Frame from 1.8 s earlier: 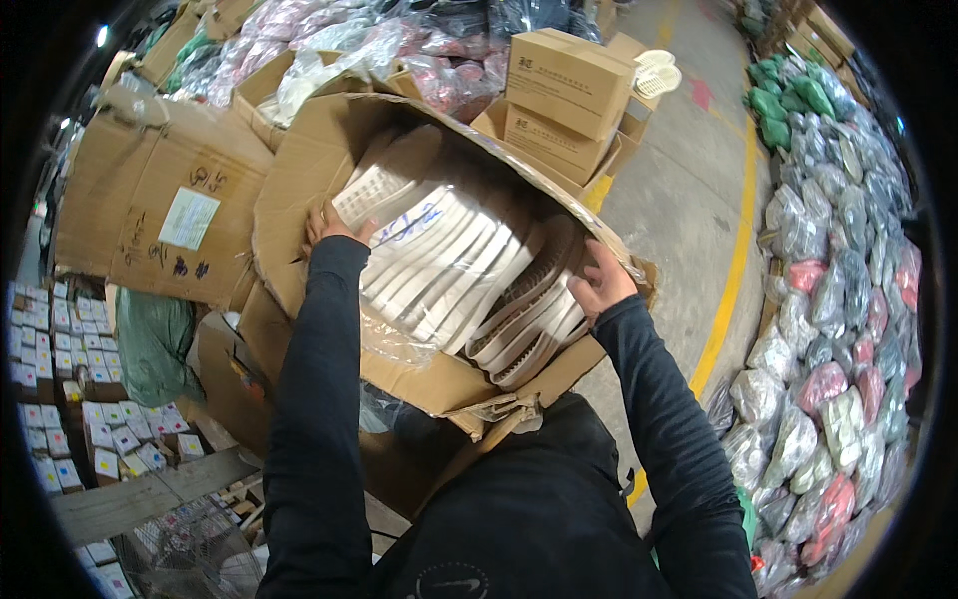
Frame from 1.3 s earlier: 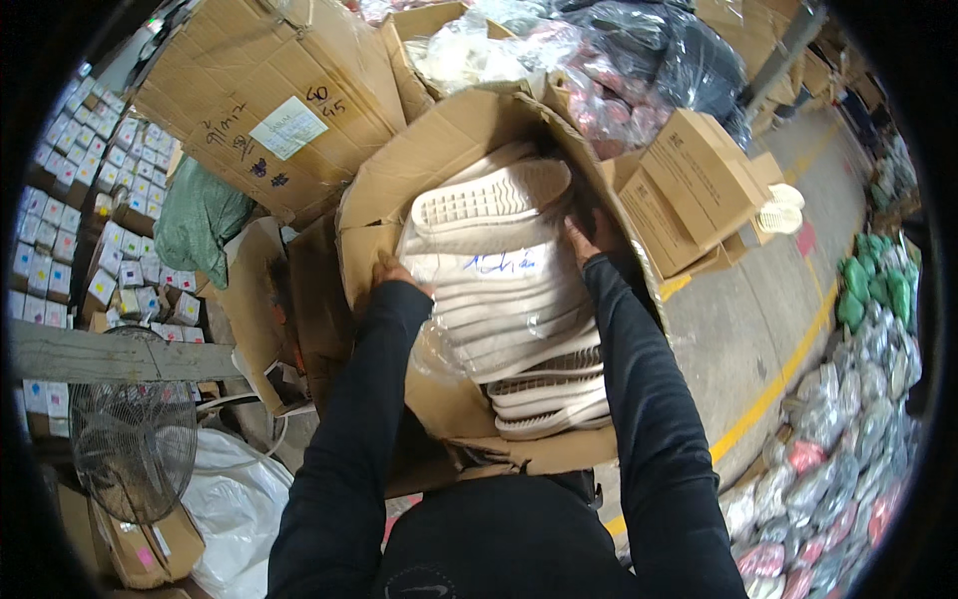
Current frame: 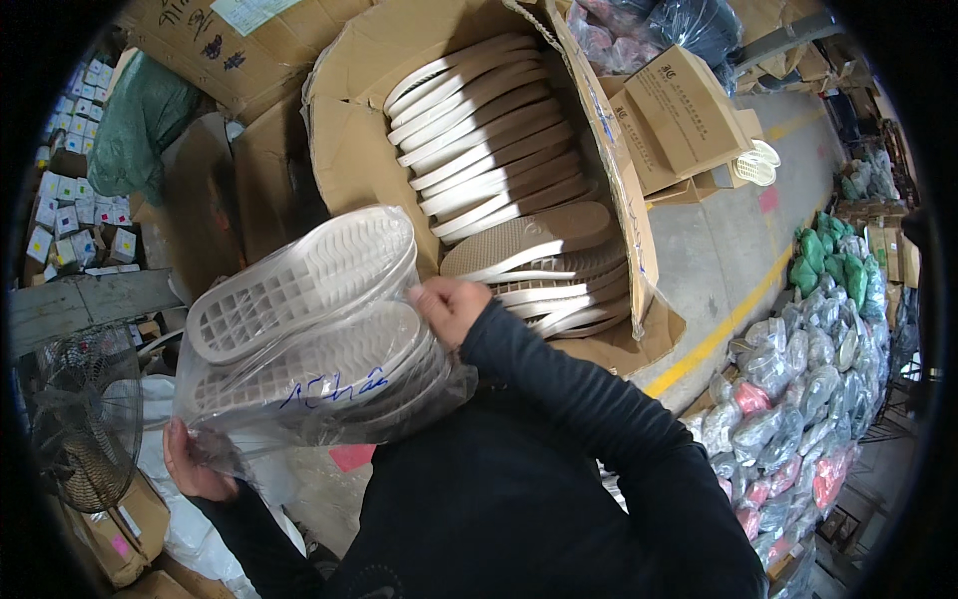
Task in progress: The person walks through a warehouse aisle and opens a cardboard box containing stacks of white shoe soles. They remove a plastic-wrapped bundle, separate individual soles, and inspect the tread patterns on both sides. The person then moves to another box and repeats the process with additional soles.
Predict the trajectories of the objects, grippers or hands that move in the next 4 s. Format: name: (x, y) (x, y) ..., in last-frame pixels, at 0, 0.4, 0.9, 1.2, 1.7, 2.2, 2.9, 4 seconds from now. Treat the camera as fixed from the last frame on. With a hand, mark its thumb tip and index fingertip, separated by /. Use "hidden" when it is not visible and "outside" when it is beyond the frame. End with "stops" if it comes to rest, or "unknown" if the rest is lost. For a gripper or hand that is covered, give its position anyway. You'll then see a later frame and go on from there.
white shoe sole: (527, 240) (524, 242) (527, 259) (539, 284) (530, 284) stops
left hand: (168, 421)/(182, 431) (183, 443)/(198, 459) (186, 446)/(200, 455) (186, 444)/(199, 452) (185, 448)/(197, 453) (177, 439)/(192, 449) (186, 444)/(200, 449) (188, 466)/(203, 457)
right hand: (424, 290)/(430, 297) (499, 251)/(519, 217) (553, 284)/(535, 244) (553, 295)/(555, 266) (514, 237)/(524, 220) (511, 250)/(517, 221) (508, 206)/(516, 202) (467, 131)/(484, 79)

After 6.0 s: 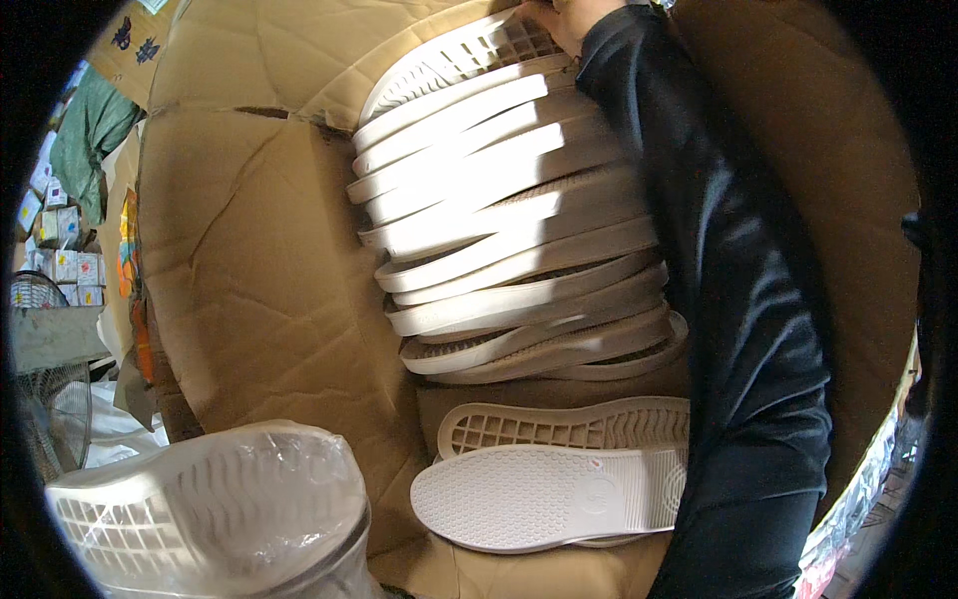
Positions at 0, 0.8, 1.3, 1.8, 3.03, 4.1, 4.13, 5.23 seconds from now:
plastic-wrapped bundle of white soles: hidden hidden (247, 512) (227, 537) (567, 253) (522, 251) stops
large worn cardboard box: (501, 292) (501, 292) (501, 292) (501, 292) (501, 292) (551, 327) (555, 327) (534, 339)
white shoe sole: (569, 494) (569, 494) (569, 494) (569, 494) (569, 494) (610, 392) (611, 390) (621, 377)
right hand: outside (521, 0)/(530, 2) (503, 308)/(520, 285) (371, 561)/(369, 498) (721, 399)/(743, 324) (691, 519)/(705, 486) (691, 519)/(705, 485) (512, 523)/(517, 484)

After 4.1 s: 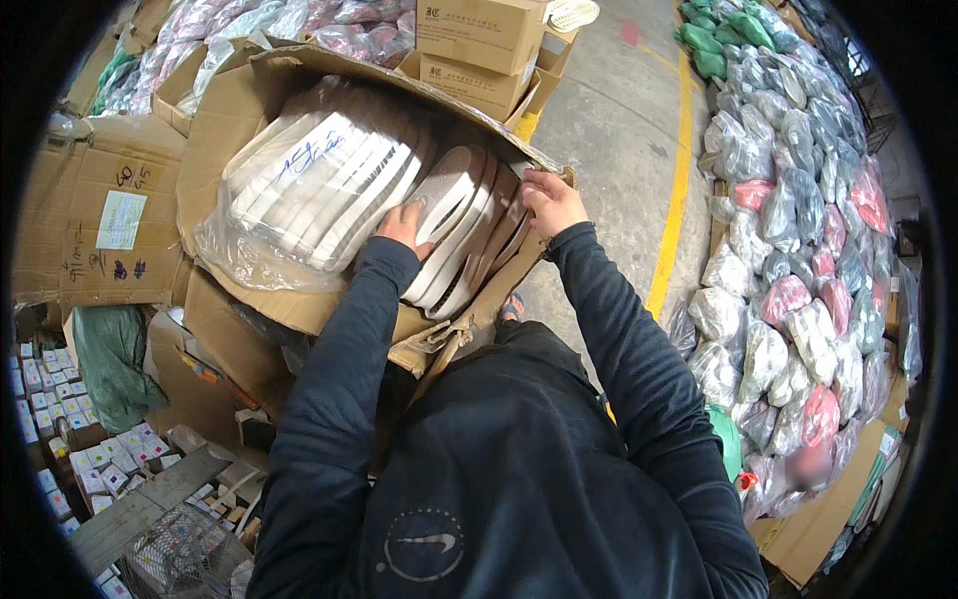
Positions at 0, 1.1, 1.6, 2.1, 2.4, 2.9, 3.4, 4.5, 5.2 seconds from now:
left hand: (427, 246)/(417, 201) (421, 252)/(437, 211) (427, 244)/(424, 192) (428, 255)/(428, 197) (429, 258)/(427, 196) (422, 256)/(422, 195) (400, 242)/(412, 195) (407, 257)/(396, 204) (382, 248)/(378, 226)
right hand: (525, 191)/(524, 175) (441, 279)/(428, 263) (454, 275)/(455, 253) (443, 286)/(439, 260) (443, 287)/(456, 269) (445, 285)/(450, 286) (440, 293)/(443, 280) (428, 300)/(437, 260) (457, 280)/(446, 248)

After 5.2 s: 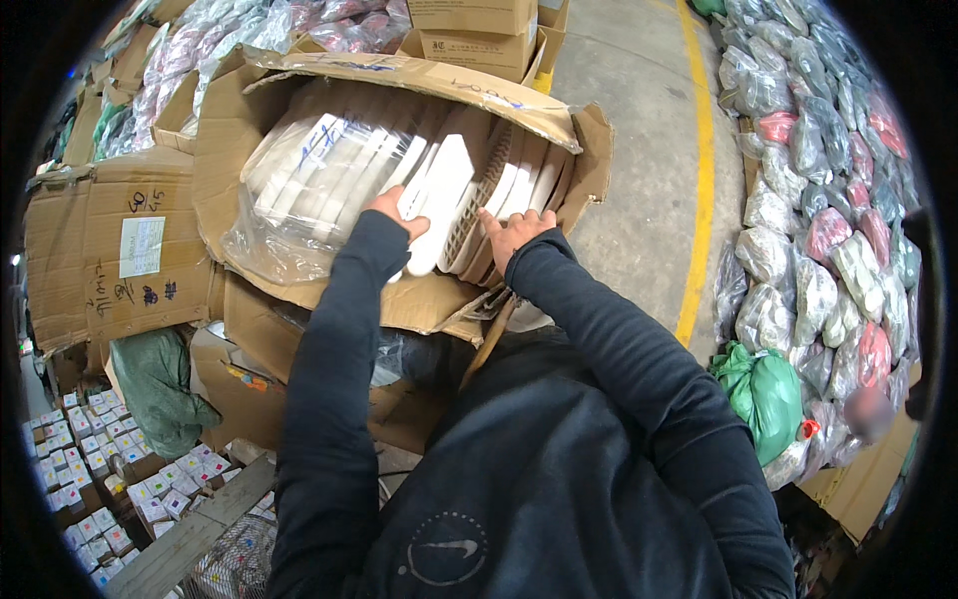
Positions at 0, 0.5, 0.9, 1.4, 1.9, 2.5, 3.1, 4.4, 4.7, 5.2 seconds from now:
white shoe sole: (419, 195) (425, 240) (322, 229) (369, 175) (384, 193) stops
pair of white shoe soles: (445, 202) (471, 215) (523, 185) (522, 188) (515, 192) (584, 187) (597, 207) (621, 207) stops
white shoe sole: hidden hidden hidden hidden (438, 204) (474, 255) (445, 248) (414, 252) (430, 195) (445, 198)
left hand: (421, 220)/(413, 200) (432, 291)/(429, 266) (342, 289)/(334, 245) (357, 239)/(361, 235) (437, 255)/(397, 198) (477, 299)/(449, 251) (444, 297)/(421, 267) (399, 258)/(393, 235) (428, 213)/(411, 187) (416, 210)/(415, 196)
right hand: (505, 242)/(487, 211) (492, 214)/(495, 192) (571, 191)/(503, 165) (590, 161)/(488, 161) (586, 163)/(480, 168) (643, 176)/(557, 157) (656, 195)/(574, 177) (673, 200)/(615, 185) (662, 194)/(608, 184) (661, 197)/(609, 188)

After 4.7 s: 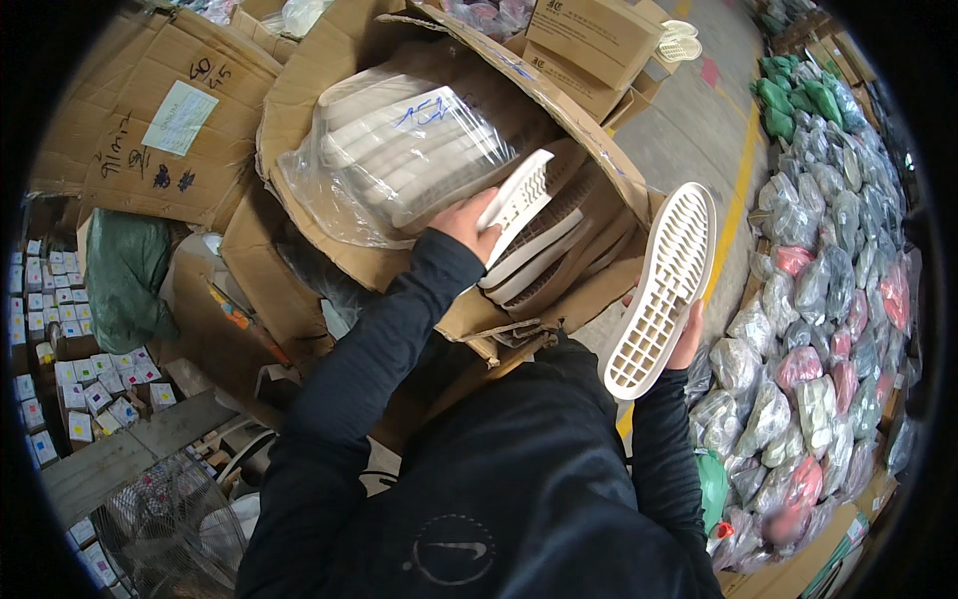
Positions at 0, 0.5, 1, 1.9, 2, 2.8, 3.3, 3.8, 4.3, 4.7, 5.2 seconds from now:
pair of white shoe soles: (662, 292) (660, 291) (672, 289) (679, 299) (681, 300) (679, 303) (669, 295) (610, 273) (588, 270) (588, 274) (569, 262)
white shoe sole: (509, 210) (515, 216) (485, 212) (478, 253) (490, 229) (465, 191) (521, 231) (525, 245) stops
left hand: (496, 225)/(490, 192) (479, 215)/(481, 200) (446, 220)/(448, 208) (423, 239)/(438, 231) (399, 234)/(419, 207) (460, 223)/(456, 175) (504, 282)/(496, 242) (487, 230)/(473, 197) (344, 225)/(333, 207) (351, 201)/(350, 186) (554, 342)/(533, 252)
right hand: (704, 299)/(662, 270) (702, 301)/(661, 274) (712, 298)/(674, 267) (718, 312)/(679, 276) (719, 315)/(682, 277) (718, 317)/(678, 283) (710, 309)/(671, 276) (647, 282)/(612, 276) (645, 269)/(593, 267) (649, 273)/(595, 266) (586, 291)/(574, 256)

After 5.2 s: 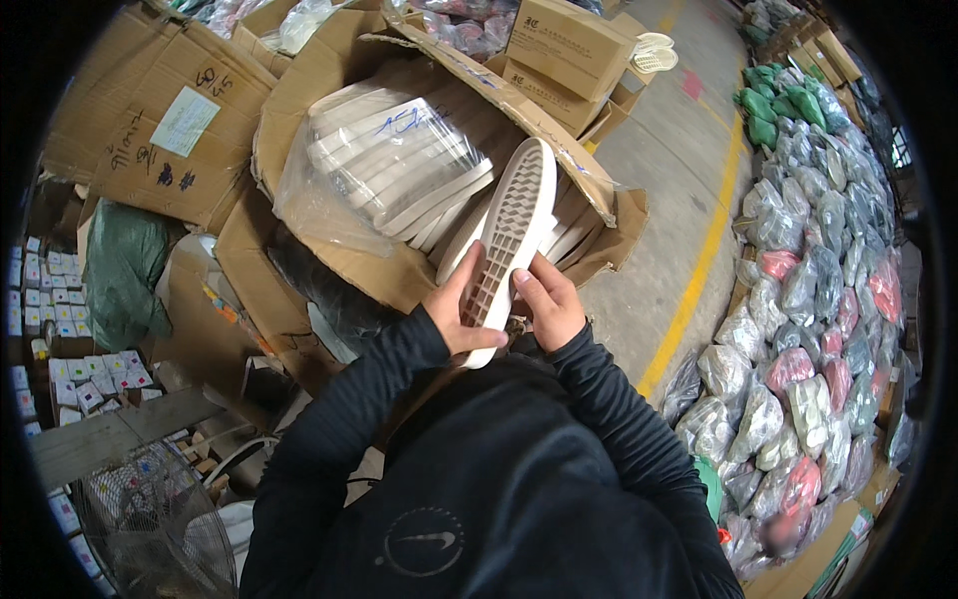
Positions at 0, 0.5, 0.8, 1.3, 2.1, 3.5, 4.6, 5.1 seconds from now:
pair of white shoe soles: (506, 252) (480, 259) (515, 248) (525, 283) (478, 311) (505, 316) (756, 259) (777, 185)
left hand: (494, 327)/(476, 245) (451, 338)/(501, 282) (519, 348)/(462, 240) (538, 411)/(497, 276) (437, 288)/(422, 243) (437, 242)/(442, 238) (748, 210)/(741, 211) (755, 150)/(739, 158)
right hand: (521, 275)/(513, 247) (510, 324)/(504, 278) (546, 319)/(548, 266) (543, 332)/(518, 295) (547, 362)/(514, 318) (537, 343)/(532, 337) (776, 272)/(765, 271) (790, 186)/(786, 179)

